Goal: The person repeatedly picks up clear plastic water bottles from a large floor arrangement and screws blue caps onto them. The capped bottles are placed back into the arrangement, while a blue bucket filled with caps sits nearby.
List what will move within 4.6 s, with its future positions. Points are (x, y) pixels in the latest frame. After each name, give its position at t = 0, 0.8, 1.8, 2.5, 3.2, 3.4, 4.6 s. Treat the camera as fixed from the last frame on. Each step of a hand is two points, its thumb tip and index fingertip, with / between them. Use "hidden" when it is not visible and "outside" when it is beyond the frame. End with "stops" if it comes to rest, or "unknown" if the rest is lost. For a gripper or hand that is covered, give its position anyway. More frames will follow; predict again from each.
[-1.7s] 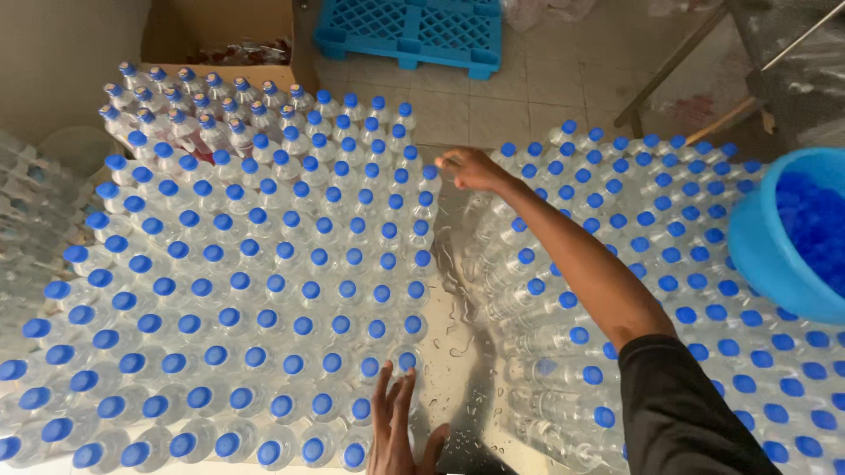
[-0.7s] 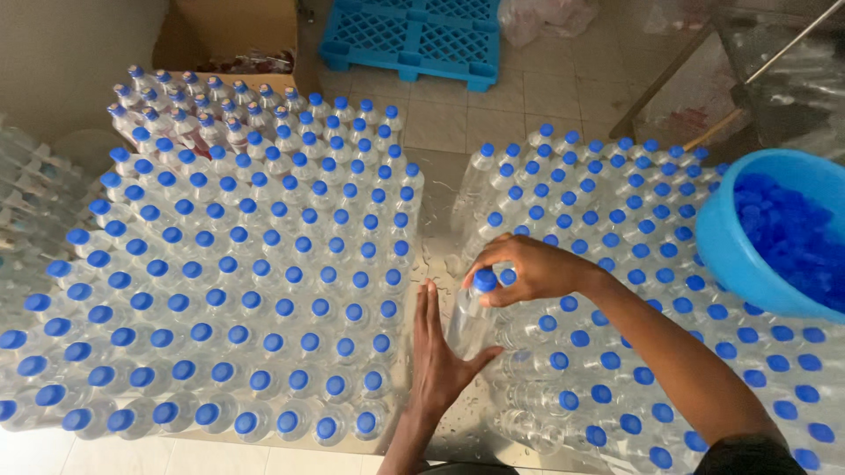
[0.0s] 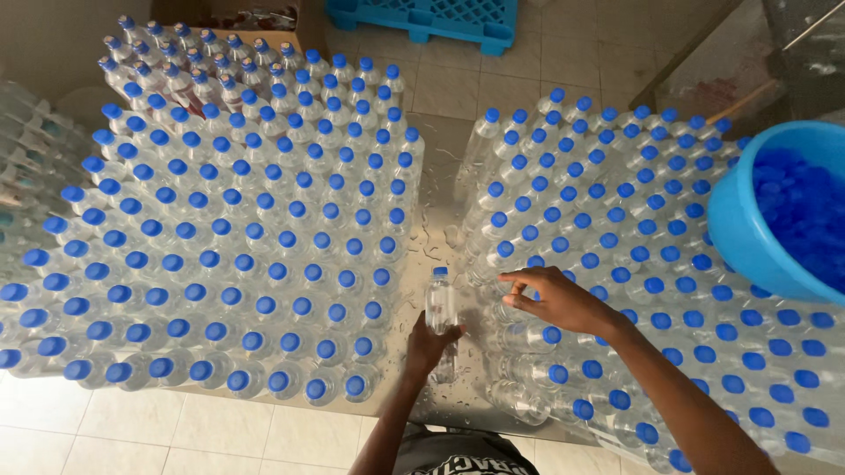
clear bottle with blue cap: (441, 311) (468, 362) (482, 378) (478, 381) (451, 183) (435, 114) (418, 129)
clear bottle with blue cap: (479, 144) (479, 144) (479, 144) (479, 144) (479, 144) (475, 150) (456, 176)
left hand: (470, 327)/(442, 311) (472, 408)/(482, 342) (480, 418)/(486, 360) (470, 423)/(480, 377) (431, 326)/(377, 269) (356, 349)/(310, 309) (425, 366)/(408, 318)
right hand: (509, 299)/(496, 281) (502, 343)/(498, 326) (515, 344)/(539, 351) (497, 329)/(533, 351) (451, 157)/(463, 159) (434, 100)/(447, 94) (459, 169)/(464, 158)

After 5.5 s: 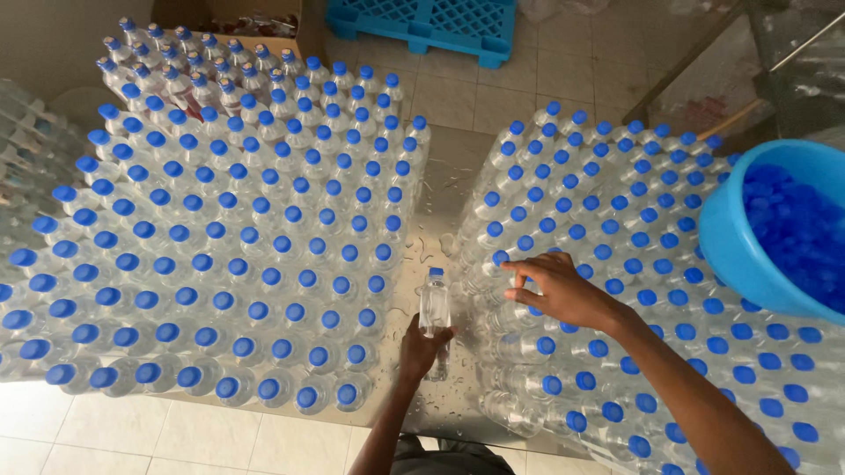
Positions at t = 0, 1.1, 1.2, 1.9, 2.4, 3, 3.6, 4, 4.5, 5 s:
clear bottle with blue cap: (434, 313) (479, 340) (483, 343) (473, 386) (490, 350) (463, 184) (414, 107) (409, 114) stops
clear bottle with blue cap: hidden hidden hidden hidden hidden hidden hidden hidden (476, 217) (457, 293)
left hand: (459, 330)/(430, 311) (484, 376)/(470, 317) (484, 378)/(472, 320) (456, 428)/(481, 399) (458, 368)/(463, 321) (436, 307)/(386, 244) (323, 347)/(281, 316) (350, 347)/(318, 313) (427, 365)/(421, 328) (479, 333)/(423, 269)
right hand: (509, 295)/(500, 270) (501, 310)/(531, 318) (501, 306)/(551, 322) (510, 376)/(511, 349) (505, 317)/(525, 339) (472, 155)/(478, 155) (406, 105)/(415, 98) (417, 107)/(428, 89) (479, 209)/(488, 204) (466, 278)/(457, 269)

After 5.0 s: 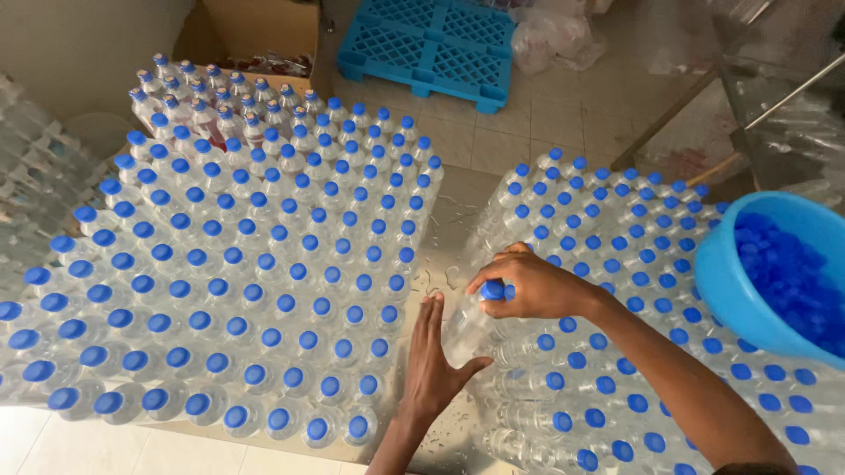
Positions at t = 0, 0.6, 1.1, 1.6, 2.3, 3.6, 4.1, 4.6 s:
clear bottle with blue cap: (471, 321) (449, 352) (476, 369) (505, 398) (490, 442) (454, 147) (432, 131) (425, 120)
left hand: (491, 361)/(438, 296) (474, 374)/(443, 350) (490, 406)/(466, 358) (501, 441)/(496, 378) outside/(498, 457) unknown
right hand: (481, 305)/(471, 297) (528, 353)/(519, 325) (514, 349)/(494, 322) (522, 347)/(569, 380) (529, 429)/(530, 401) (453, 135)/(463, 131) (424, 129)/(436, 127) (465, 168)/(446, 165)

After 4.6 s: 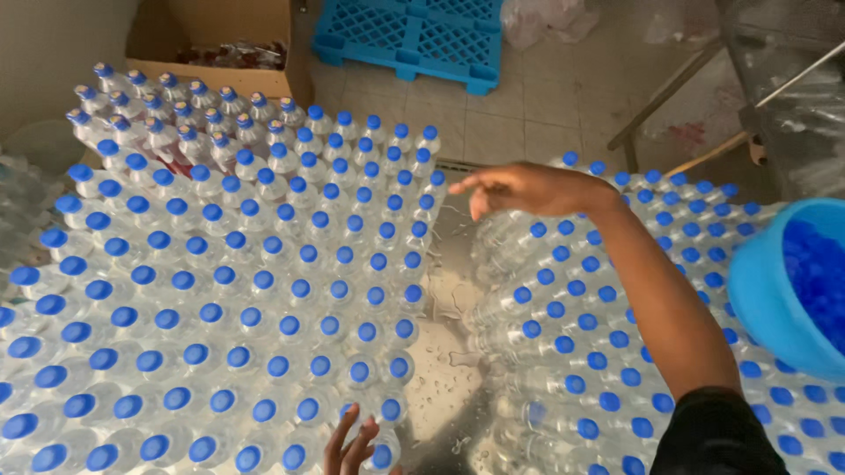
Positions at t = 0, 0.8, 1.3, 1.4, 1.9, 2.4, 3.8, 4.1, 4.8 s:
left hand: (409, 460)/(383, 415) outside/(522, 461) outside outside outside outside/(510, 470) outside/(539, 467) outside/(527, 468) outside/(467, 441)
right hand: (479, 202)/(454, 192) outside outside outside outside outside unknown

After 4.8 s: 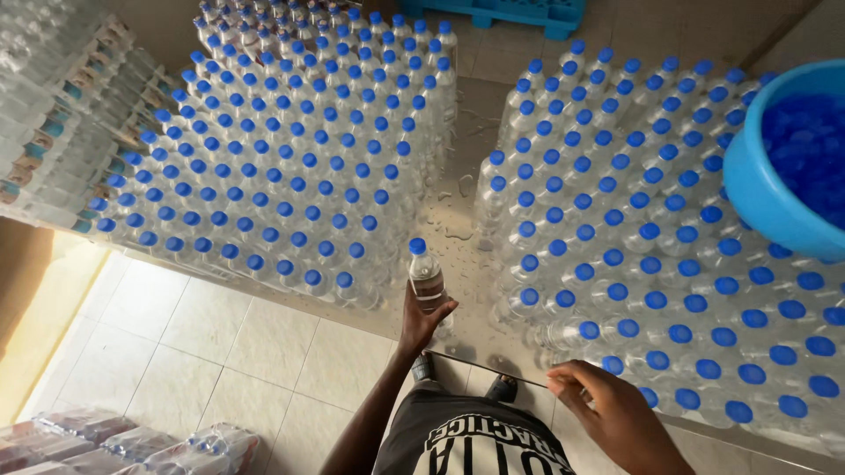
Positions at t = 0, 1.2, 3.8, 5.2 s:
clear bottle with blue cap: (426, 281) (423, 317) (477, 60) hidden
left hand: (455, 303)/(428, 273) (428, 341)/(426, 301) (424, 337)/(415, 316) (494, 334)/(484, 296)
right hand: (553, 386)/(546, 381) (465, 325)/(459, 301) (458, 49)/(477, 33) (535, 307)/(526, 306)

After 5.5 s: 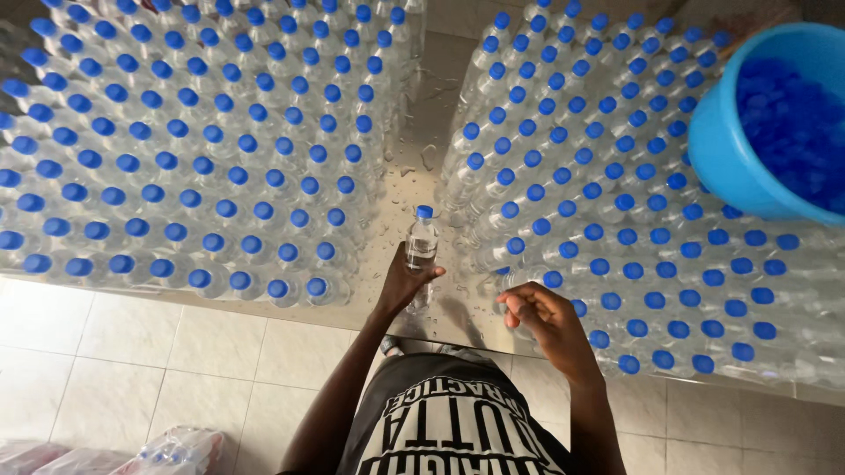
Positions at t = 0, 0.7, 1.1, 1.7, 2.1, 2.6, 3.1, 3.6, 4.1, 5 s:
clear bottle with blue cap: (421, 248) (411, 261) (410, 262) (418, 266) (420, 266) (425, 286) (420, 308) (437, 322) (411, 355) (403, 310)
small blue bottle cap: (502, 272) (485, 284) (479, 289) outside hidden hidden hidden hidden hidden hidden
left hand: (447, 269)/(421, 247) (437, 279)/(403, 261) (424, 286)/(403, 270) (439, 287)/(416, 263) (447, 289)/(410, 250) (441, 314)/(424, 264) (424, 339)/(420, 289) (437, 354)/(439, 302) (410, 378)/(429, 373) (412, 329)/(398, 292)
right hand: (511, 303)/(500, 300) (484, 278)/(504, 266) (473, 290)/(485, 286) (832, 141)/outside (538, 246)/(522, 231) (455, 285)/(448, 261) (458, 322)/(441, 286) (463, 331)/(471, 298) (458, 341)/(476, 323) (407, 301)/(412, 288)

